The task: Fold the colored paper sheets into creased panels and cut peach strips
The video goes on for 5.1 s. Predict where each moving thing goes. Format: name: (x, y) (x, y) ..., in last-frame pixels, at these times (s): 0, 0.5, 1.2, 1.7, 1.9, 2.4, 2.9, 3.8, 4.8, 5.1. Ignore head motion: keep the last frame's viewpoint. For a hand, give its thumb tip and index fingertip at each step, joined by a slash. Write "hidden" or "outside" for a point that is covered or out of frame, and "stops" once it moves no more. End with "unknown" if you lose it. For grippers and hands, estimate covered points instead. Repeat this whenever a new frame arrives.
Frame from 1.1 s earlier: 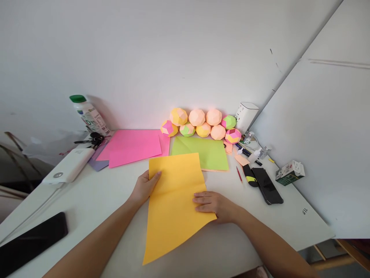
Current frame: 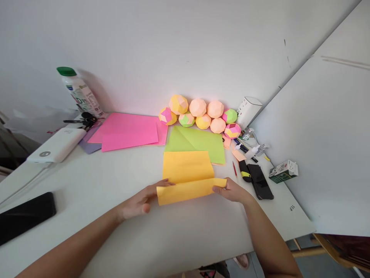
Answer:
left hand: (154, 205)/(177, 192) (171, 190)/(161, 200) (167, 209)/(172, 199) (164, 207)/(168, 206) (164, 187)/(164, 185) (187, 227)/(192, 198) (184, 221)/(188, 194) (184, 220)/(186, 193) (184, 220)/(182, 191) (185, 221)/(181, 191)
right hand: (212, 190)/(216, 194) (209, 178)/(209, 178) (209, 187)/(207, 180) (193, 186)/(189, 185) (193, 186)/(189, 183) (191, 182)/(187, 177) (189, 177)/(179, 173) (189, 178)/(175, 173) stops

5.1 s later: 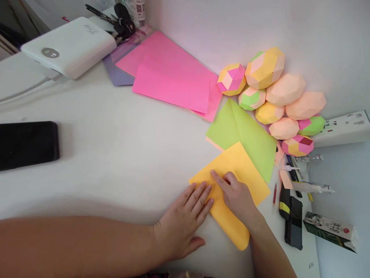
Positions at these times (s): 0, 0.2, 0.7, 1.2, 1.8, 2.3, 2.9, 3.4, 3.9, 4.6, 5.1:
yellow paper sheet: (232, 190) (232, 190) (232, 190) (232, 190) (232, 190) (231, 190) (231, 190) (232, 191) (233, 190) (237, 195) (219, 203)
right hand: (227, 185)/(211, 171) (227, 185)/(211, 171) (227, 186)/(210, 172) (227, 185)/(212, 172) (226, 185)/(212, 172) (227, 185)/(212, 171) (227, 185)/(212, 171) (228, 185)/(212, 171) (226, 186)/(211, 172) (224, 187)/(215, 174) (257, 243)/(258, 225)

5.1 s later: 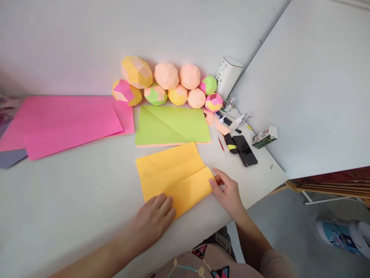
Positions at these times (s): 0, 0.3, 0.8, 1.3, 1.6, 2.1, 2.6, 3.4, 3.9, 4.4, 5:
left hand: (167, 211)/(165, 220) (173, 206)/(178, 199) (176, 206)/(182, 195) (182, 212)/(190, 193) (183, 213)/(190, 193) (183, 212)/(190, 192) stops
right hand: (212, 179)/(211, 169) (212, 181)/(209, 174) (212, 181)/(207, 175) (213, 182)/(206, 174) (212, 182)/(206, 172) (212, 181)/(207, 171) (211, 186)/(223, 167) (215, 185)/(223, 171) (220, 188)/(223, 175) (210, 190)/(220, 175) (223, 188)/(221, 177)

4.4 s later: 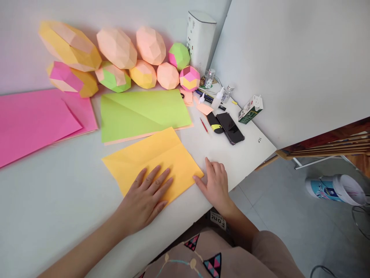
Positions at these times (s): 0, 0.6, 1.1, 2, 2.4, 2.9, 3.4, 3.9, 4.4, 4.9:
left hand: (168, 202)/(176, 179) (167, 201)/(175, 179) (167, 200)/(175, 179) (162, 209)/(167, 179) (153, 219)/(157, 180) (149, 217)/(155, 176) (123, 200)/(141, 177) (123, 201)/(139, 168) (126, 199)/(140, 168) (124, 198)/(140, 168)
right hand: (196, 174)/(205, 158) (209, 170)/(205, 160) (192, 171)/(193, 157) (196, 174)/(196, 159) (167, 193)/(163, 176) (200, 171)/(196, 158) (157, 196)/(147, 197) (150, 196)/(138, 198) (190, 186)/(178, 188) (210, 185)/(201, 185)

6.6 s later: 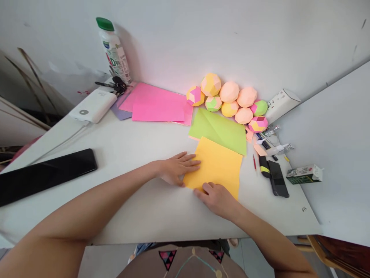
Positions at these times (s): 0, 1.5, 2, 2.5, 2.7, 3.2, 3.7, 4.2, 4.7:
yellow paper sheet: (214, 168) (212, 162) (215, 176) (216, 172) (216, 172) (217, 167) (216, 164) stops
left hand: (185, 185)/(201, 168) (193, 175)/(199, 149) (193, 195)/(201, 189) (195, 193)/(196, 189) (196, 200)/(198, 189) (196, 186)/(184, 193) (193, 171)/(197, 162) (210, 214)/(213, 185) (207, 214)/(209, 185)
right hand: (204, 195)/(198, 192) (234, 187)/(231, 194) (229, 214)/(227, 218) (226, 201)/(222, 197) (222, 198)/(226, 204) (223, 196)/(222, 198) (212, 177)/(202, 173) (213, 177)/(203, 172) (214, 176)/(201, 169)

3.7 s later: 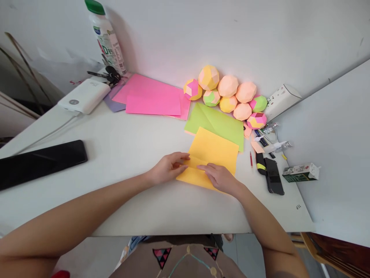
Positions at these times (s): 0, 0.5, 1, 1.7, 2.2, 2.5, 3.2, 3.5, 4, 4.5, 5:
left hand: (186, 166)/(191, 157) (202, 209)/(207, 180) (200, 209)/(203, 181) (197, 206)/(203, 176) (198, 206)/(202, 176) (198, 206)/(202, 176) (198, 206)/(203, 178) stops
right hand: (207, 172)/(197, 168) (208, 172)/(197, 168) (208, 171)/(195, 164) (207, 168)/(196, 161) (207, 168)/(195, 161) (207, 167)/(195, 159) (208, 168)/(195, 160) (208, 168)/(194, 158) stops

